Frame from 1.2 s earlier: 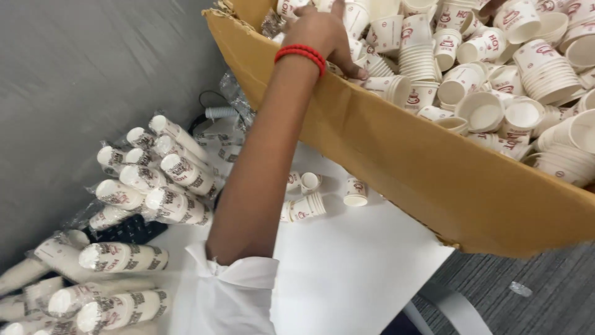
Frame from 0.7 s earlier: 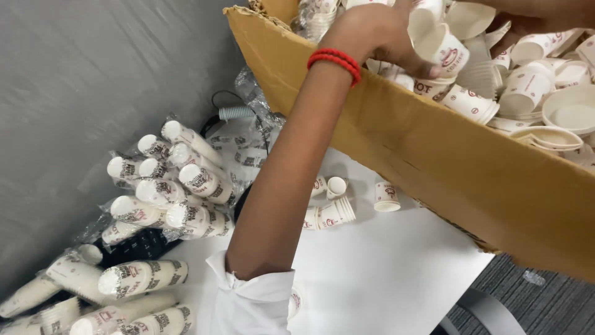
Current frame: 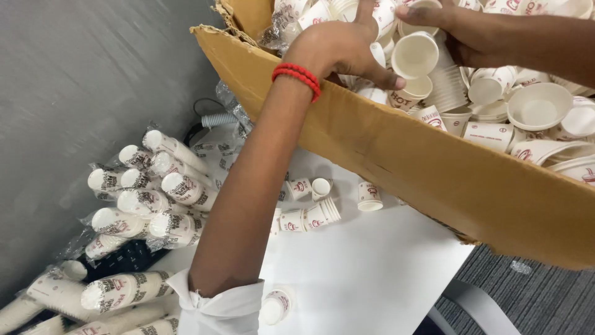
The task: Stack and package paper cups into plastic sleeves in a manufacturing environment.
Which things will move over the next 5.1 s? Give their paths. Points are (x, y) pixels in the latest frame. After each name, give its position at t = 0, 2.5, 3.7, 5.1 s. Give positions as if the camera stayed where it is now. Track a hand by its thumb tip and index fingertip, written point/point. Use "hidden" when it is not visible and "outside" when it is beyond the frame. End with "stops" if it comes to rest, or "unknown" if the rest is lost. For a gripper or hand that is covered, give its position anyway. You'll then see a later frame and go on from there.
bunch of paper cups: (418, 58) (269, 104) (280, 182) (280, 182)
left hand: (393, 92)/outside (255, 126)/(231, 88) (320, 258)/(313, 211) (575, 139)/outside
right hand: (408, 20)/(413, 27) (253, 72)/(253, 79) (347, 292)/(336, 261) unknown

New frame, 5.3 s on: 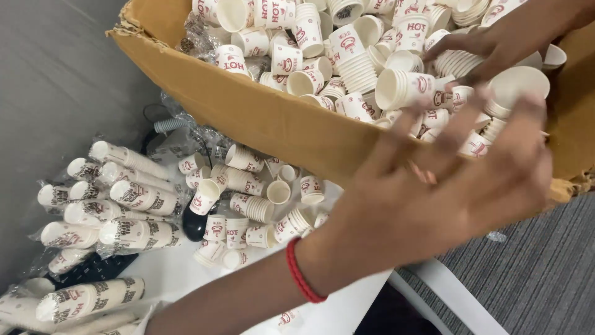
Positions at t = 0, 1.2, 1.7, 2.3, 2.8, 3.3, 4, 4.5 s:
bunch of paper cups: (456, 79) (433, 108) (278, 165) (148, 212) (189, 203) (198, 232) (229, 248) hidden
left hand: (503, 184)/(508, 169) (385, 137)/(401, 57) unknown
right hand: (550, 96)/(523, 72) (419, 79)/(403, 61) unknown

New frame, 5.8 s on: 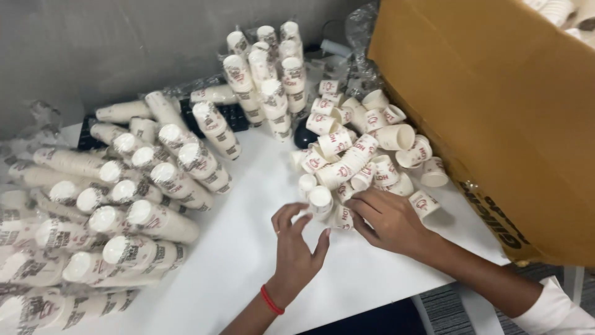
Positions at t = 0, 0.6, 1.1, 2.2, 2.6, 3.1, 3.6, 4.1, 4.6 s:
stack of white paper cups: (321, 202) (300, 206) (304, 214) (311, 213) (308, 210) (310, 210) (312, 209) (313, 211) (309, 213)
white paper cup: (342, 217) (330, 204) (304, 207) hidden hidden hidden hidden hidden hidden
long stack of paper cups: (348, 162) (348, 162) (348, 162) (353, 157) (307, 198) hidden hidden hidden hidden
short stack of paper cups: hidden hidden hidden (354, 190) (354, 190) (354, 190) (352, 189) (347, 170) (303, 204)
left hand: (327, 231)/(314, 215) (313, 216)/(295, 191) (319, 223)/(307, 195) (326, 221)/(310, 198) (324, 225)/(309, 193) (327, 222)/(311, 192) (326, 221)/(311, 195) (326, 223)/(310, 196) (325, 226)/(315, 198)
right hand: (352, 215)/(350, 202) (327, 218)/(333, 194) (305, 225)/(293, 204) (357, 174)/(352, 136) (316, 224)/(305, 189) (352, 173)/(347, 165) (345, 202)/(342, 178) (354, 196)/(349, 156) (311, 233)/(302, 214)

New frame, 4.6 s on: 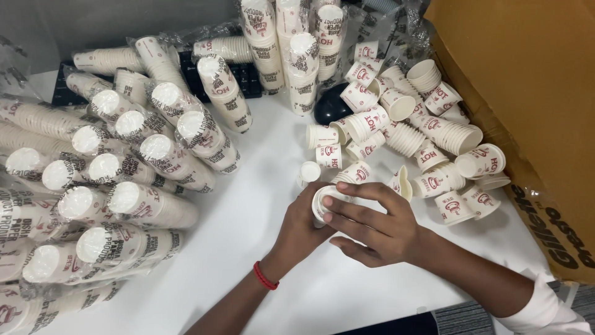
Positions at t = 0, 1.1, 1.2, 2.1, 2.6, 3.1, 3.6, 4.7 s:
stack of white paper cups: (328, 206) (330, 198) (330, 198) (330, 198) (330, 198) (330, 198) (334, 206) (311, 233)
clear printed plastic sleeve: hidden (396, 37) (378, 55) (369, 137) (444, 157) (365, 255) (334, 203) (309, 233)
left hand: (343, 219)/(334, 186) (307, 226)/(314, 185) (290, 202)/(300, 177) (322, 119)/(315, 112) (312, 157)/(327, 153) (308, 206)/(318, 183) (309, 220)/(312, 199) (311, 290)/(303, 278)
right hand: (333, 232)/(327, 212) (422, 40)/(418, 31) (409, 71)/(405, 66) (364, 113)/(347, 108) (399, 156)/(389, 140) (364, 200)/(361, 182) (345, 227)/(351, 217) (345, 279)/(348, 271)

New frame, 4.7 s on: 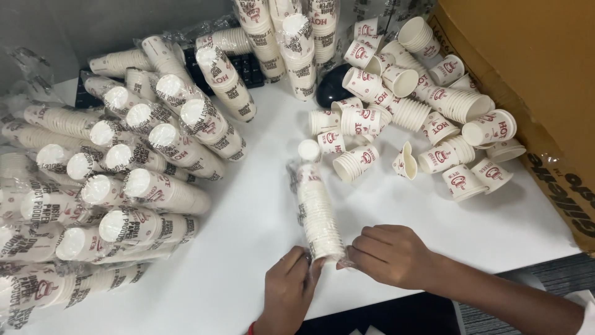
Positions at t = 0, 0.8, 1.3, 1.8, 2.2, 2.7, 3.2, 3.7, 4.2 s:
stack of white paper cups: (318, 214) (313, 226) (322, 207) (318, 193) (314, 213) outside outside hidden hidden
clear printed plastic sleeve: (316, 214) (313, 224) (322, 204) (317, 191) (312, 217) outside outside hidden hidden
stack of white paper cups: (356, 162) (356, 162) (356, 162) (356, 162) (356, 162) (356, 162) (356, 162) (357, 171) (343, 185)
left hand: (321, 270)/(313, 258) (313, 226)/(312, 244) (338, 242)/(326, 235) (327, 228)/(322, 204) (312, 258)/(316, 256) outside (8, 312)/outside (264, 249)/(282, 272) (341, 204)/(331, 168)
right hand: (352, 257)/(354, 247) (339, 267)/(341, 242) (351, 225)/(343, 224) (330, 223)/(329, 220) (342, 192)/(334, 183) (297, 265)/(285, 246) (302, 268)/(296, 259) (366, 190)/(349, 166) (339, 200)/(329, 163)

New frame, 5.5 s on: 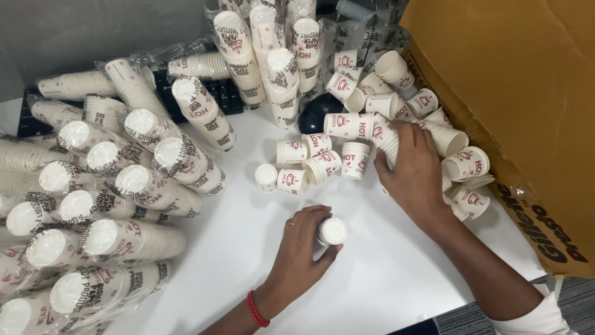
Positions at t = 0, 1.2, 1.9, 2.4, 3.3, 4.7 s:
stack of white paper cups: (331, 233) (330, 232) (333, 232) (329, 233) (336, 231) (327, 221)
long stack of paper cups: (444, 139) (444, 139) (377, 172) (358, 229) (339, 230) (327, 217)
left hand: (339, 248)/(330, 216) (340, 248)/(326, 213) (340, 249)/(326, 214) (337, 251)/(327, 214) (327, 253)/(325, 207) (295, 240)/(305, 209)
right hand: (381, 152)/(394, 124) (370, 190)/(371, 157) (398, 150)/(391, 118) (341, 254)/(364, 205) (342, 258)/(368, 200) (379, 106)/(380, 77)

